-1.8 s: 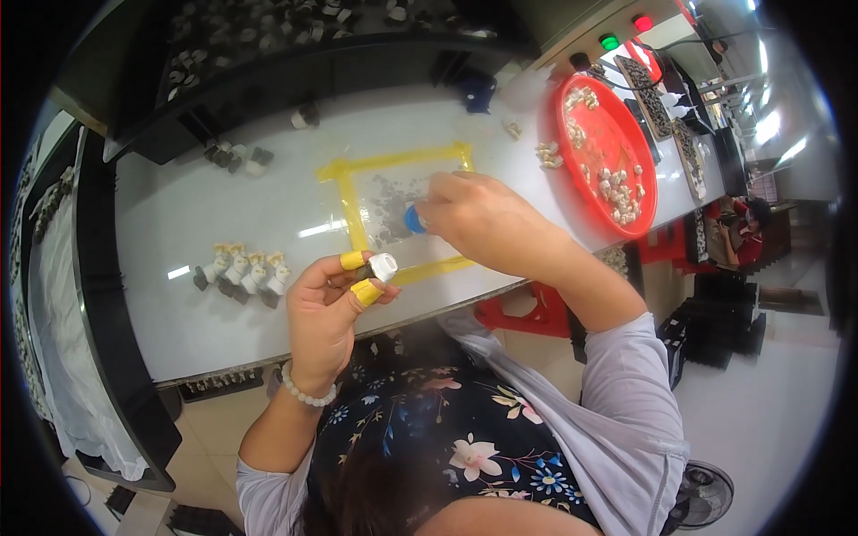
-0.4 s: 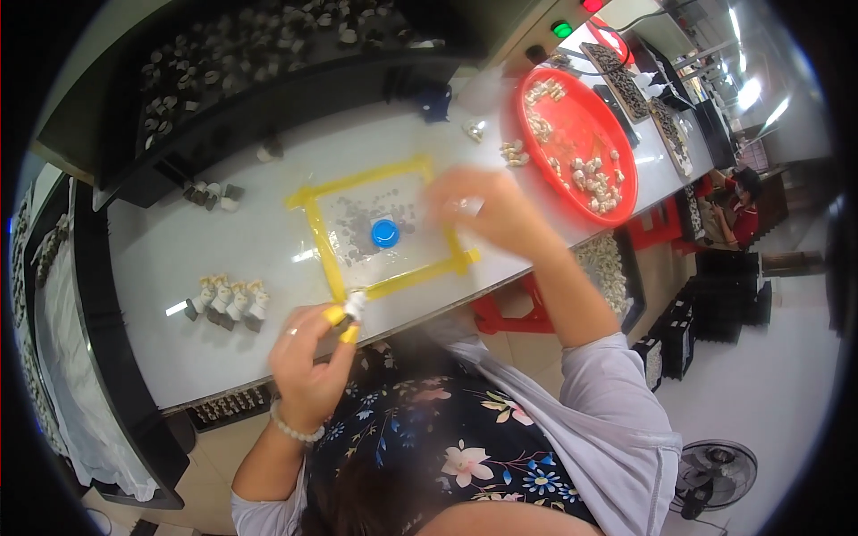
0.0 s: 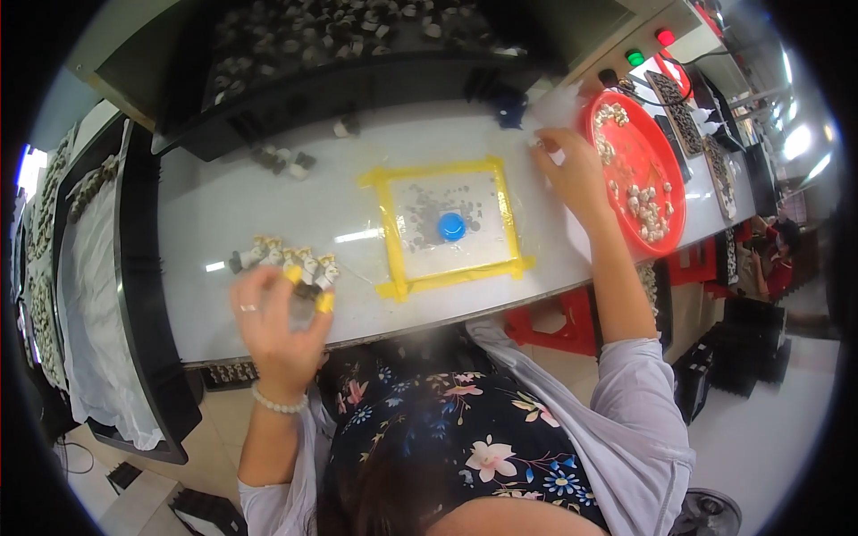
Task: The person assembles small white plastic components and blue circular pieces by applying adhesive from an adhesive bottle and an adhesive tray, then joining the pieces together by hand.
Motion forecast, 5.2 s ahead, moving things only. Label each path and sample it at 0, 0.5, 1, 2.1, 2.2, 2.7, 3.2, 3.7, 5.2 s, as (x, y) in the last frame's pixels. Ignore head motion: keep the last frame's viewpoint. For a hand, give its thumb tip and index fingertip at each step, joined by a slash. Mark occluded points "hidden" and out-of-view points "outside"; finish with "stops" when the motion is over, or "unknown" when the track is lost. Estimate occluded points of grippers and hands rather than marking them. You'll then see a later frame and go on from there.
white and dark figurine body: (316, 283) (270, 271) stops
white and dark figurine body: (300, 166) (336, 211) (383, 266) (419, 269) (421, 269) (426, 273) (418, 299) hidden (294, 276)
white and dark figurine body: (277, 161) (277, 161) (277, 161) (277, 161) (277, 161) (277, 161) (277, 161) (277, 161) (402, 270)
small white and gold figurine head: (326, 264) (278, 254) stops
small white and gold figurine head: (539, 143) (469, 221) hidden (440, 259) (440, 260) (444, 269) (429, 289) hidden (300, 257)
left hand: (315, 292)/(294, 274) (298, 183)/(303, 162) (379, 272)/(375, 246) (409, 278)/(412, 253) (413, 277)/(414, 254) (413, 282)/(412, 259) (414, 316)/(409, 297) (342, 295)/(333, 265) (392, 288)/(391, 253)
right hand: (540, 151)/(543, 135) (481, 232)/(469, 214) (471, 239)/(460, 226) (456, 271)/(435, 245) (456, 274)/(436, 248) (458, 279)/(438, 256) (486, 282)/(469, 255) (584, 182)/(580, 171) (494, 242)/(483, 224)

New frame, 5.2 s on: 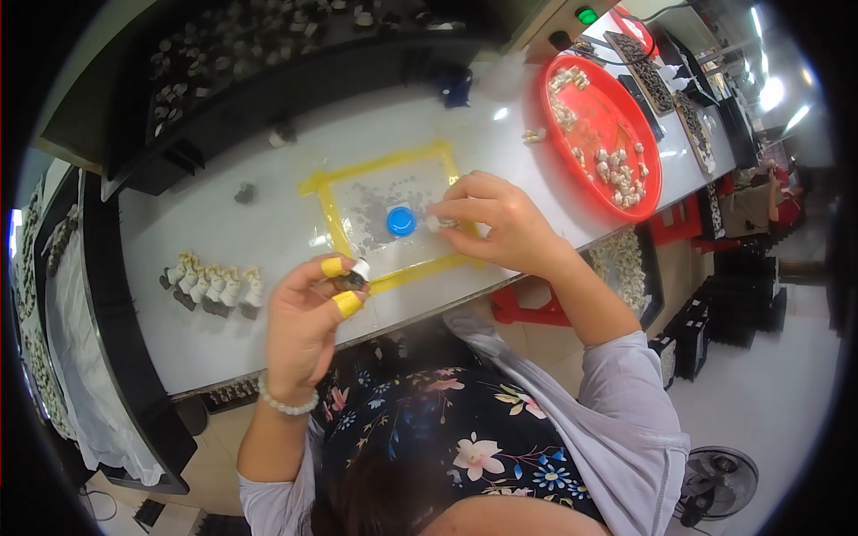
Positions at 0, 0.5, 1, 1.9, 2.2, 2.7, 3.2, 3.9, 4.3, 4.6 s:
white and dark figurine body: (355, 276) (354, 293) (366, 272) (378, 274) (383, 276) (274, 301) (266, 303) stops
white and dark figurine body: (245, 194) (245, 194) (245, 194) (245, 194) (245, 194) (245, 194) (295, 229) (374, 280) stops
small white and gold figurine head: (438, 222) (408, 221) (408, 220) (396, 264) (396, 267) (281, 284) (271, 282) stops
small white and gold figurine head: (534, 135) (534, 135) (534, 135) (534, 135) (534, 135) (491, 169) (438, 213) (450, 211) (437, 215) (409, 220)
left hand: (349, 295)/(343, 259) (333, 273)/(350, 268) (363, 283)/(363, 259) (376, 283)/(373, 263) (382, 284)/(376, 268) (282, 319)/(268, 310) (256, 207)/(247, 178) (366, 288)/(369, 257) (365, 292)/(356, 260) (365, 298)/(354, 263)
right hand: (452, 231)/(437, 214) (428, 230)/(421, 221) (428, 228)/(410, 214) (416, 271)/(392, 248) (412, 278)/(392, 254) (534, 143)/(527, 128) (447, 226)/(429, 203) (460, 219)/(460, 199) (446, 227)/(441, 206) (427, 228)/(418, 210)

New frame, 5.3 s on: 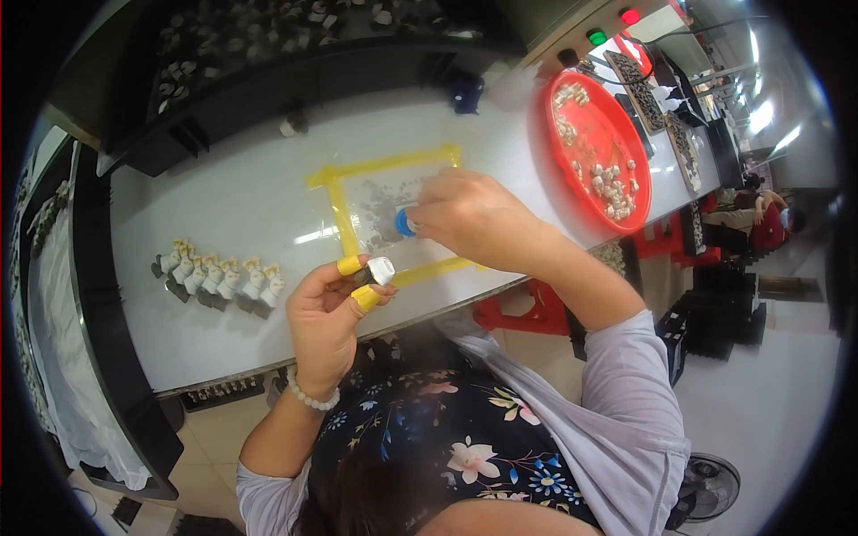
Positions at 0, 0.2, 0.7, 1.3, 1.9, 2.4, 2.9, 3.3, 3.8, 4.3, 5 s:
white and dark figurine body: (375, 272) (378, 267) (386, 265) (383, 269) (383, 264) (382, 264) (365, 272) (300, 303) (293, 284) stops
white and dark figurine body: (294, 125) (294, 125) (294, 125) (294, 125) (294, 125) (294, 125) (294, 125) (294, 125) (294, 125) (313, 177) (356, 277)
small white and gold figurine head: (413, 221) (423, 220) (419, 244) (412, 219) (411, 221) (409, 248) (381, 260) (302, 284) (290, 266) stops
small white and gold figurine head: hidden hidden hidden hidden hidden hidden hidden hidden (564, 159) (515, 179) (418, 222)
left hand: (372, 291)/(363, 256) (374, 284)/(366, 252) (381, 282)/(376, 252) (377, 287)/(369, 255) (377, 283)/(371, 249) (377, 280)/(372, 250) (365, 280)/(365, 261) (296, 325)/(292, 309) (272, 195)/(268, 150) (257, 161)/(266, 135) (358, 299)/(347, 252)
right hand: (433, 231)/(422, 222) (435, 235)/(427, 212) (428, 260)/(419, 233) (425, 228)/(419, 210) (424, 230)/(418, 211) (423, 263)/(413, 234) (403, 274)/(387, 249) (592, 167)/(593, 155) (565, 168)/(565, 152) (458, 219)/(455, 209) (431, 233)/(425, 214)

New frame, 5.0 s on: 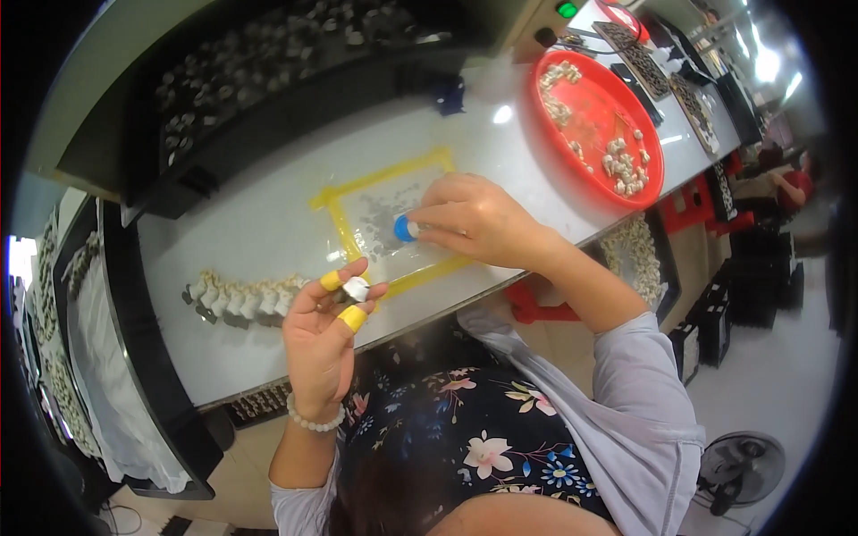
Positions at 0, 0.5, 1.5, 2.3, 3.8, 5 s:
white and dark figurine body: (351, 289) (367, 297) (402, 282) (402, 281) (308, 319) (297, 312)
small white and gold figurine head: (414, 229) (406, 230) (416, 227) (417, 268) (310, 301) (302, 293)
left hand: (360, 308)/(346, 267) (372, 318)/(359, 276) (397, 297)/(390, 267) (397, 291)/(393, 268) (317, 331)/(299, 318) (256, 85)/(265, 62)
right hand: (428, 237)/(419, 221) (416, 239)/(409, 226) (425, 238)/(409, 219) (429, 276)/(406, 257) (506, 229)/(497, 203) (568, 133)/(556, 122)

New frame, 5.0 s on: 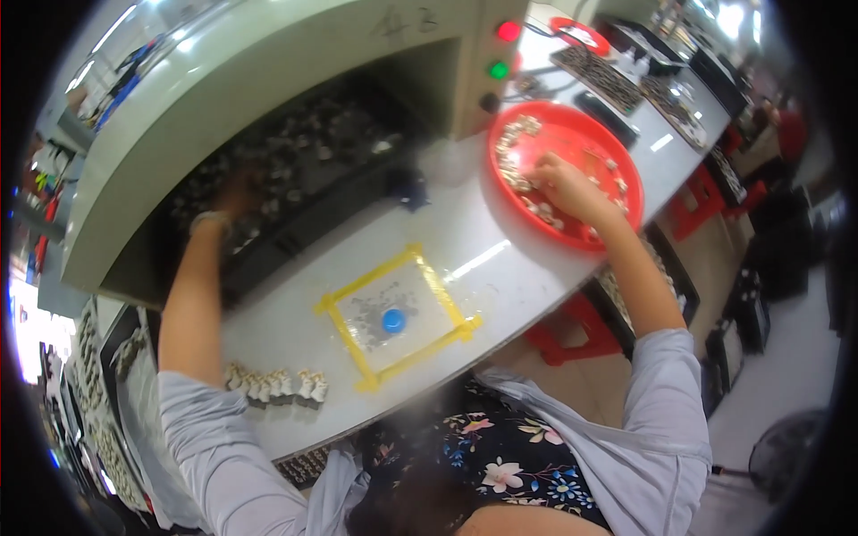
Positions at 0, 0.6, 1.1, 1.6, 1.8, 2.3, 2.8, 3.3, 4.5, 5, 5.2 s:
white and dark figurine body: hidden (230, 197) (343, 345) (346, 371) (356, 377) (357, 384) (366, 384) (386, 374) (394, 365) (396, 369) (358, 388)
bunch of white and dark figurine bodies: hidden (222, 202) (327, 376) (342, 400) (351, 408) (353, 409) (352, 404) (367, 396) (371, 384) (371, 387) (347, 416)
small white and gold figurine head: hidden (498, 252) (479, 264) (467, 278) (457, 285) (398, 322) (392, 324) hidden (397, 355) (403, 361) (363, 376)
left hand: (258, 197)/(261, 174) (210, 195)/(218, 180) (308, 355)/(322, 333) (322, 372)/(342, 354) (336, 378)/(351, 362) (356, 391)/(358, 368) (359, 391)/(361, 372) (378, 385)/(376, 362) (389, 377)/(384, 358) (391, 382)/(388, 368) (358, 403)/(351, 393)
right hand: (541, 187)/(527, 179) (509, 254)/(495, 245) (490, 271)/(474, 255) (480, 281)/(466, 268) (468, 293)/(453, 276) (414, 320)/(398, 316) (407, 327)/(394, 319) unknown

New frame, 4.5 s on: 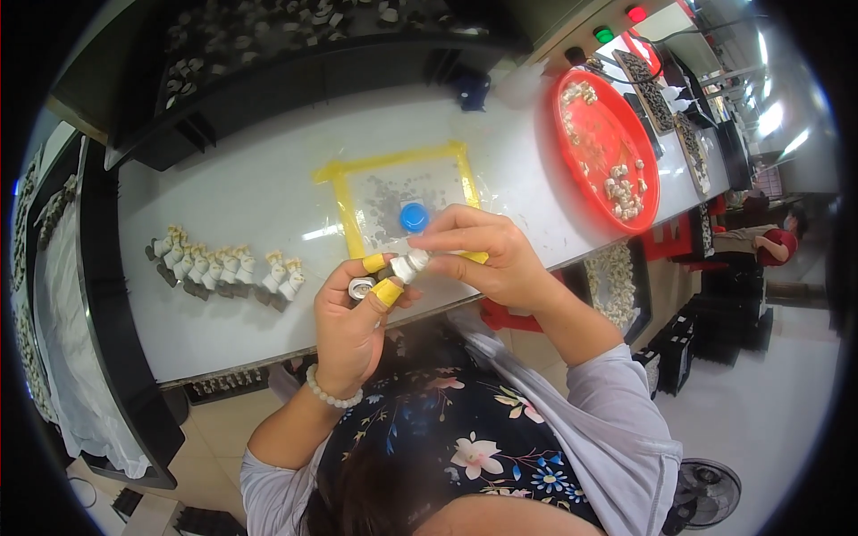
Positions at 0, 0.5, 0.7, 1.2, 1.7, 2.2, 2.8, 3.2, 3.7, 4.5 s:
white and dark figurine body: (398, 271) (396, 278) (339, 292) (304, 281) stops
bunch of white and dark figurine bodies: (362, 288) (358, 293) (316, 326) (289, 323) (362, 297) (372, 287) (369, 292) (373, 292) (377, 290) (388, 265)
small white and gold figurine head: (417, 257) (415, 268) (351, 276) (320, 267) stops
small white and gold figurine head: hidden hidden hidden hidden (466, 194) (470, 206) (422, 216) (412, 219) (419, 222) (431, 210)
left hand: (390, 284)/(388, 258) (385, 292)/(385, 274) (331, 312)/(330, 296) (285, 298)/(284, 273) (337, 261)/(373, 245) (357, 258)/(391, 235) (353, 270)/(373, 255) (359, 272)/(375, 257) (359, 271)/(378, 257) (380, 267)/(380, 246)
right hand: (433, 270)/(415, 246) (436, 273)/(418, 252) (569, 163)/(567, 149) (580, 138)/(581, 129) (467, 213)/(465, 190) (485, 212)/(474, 193) (441, 226)/(429, 206) (430, 227)/(419, 211) (435, 232)/(424, 216) (438, 221)/(431, 207)

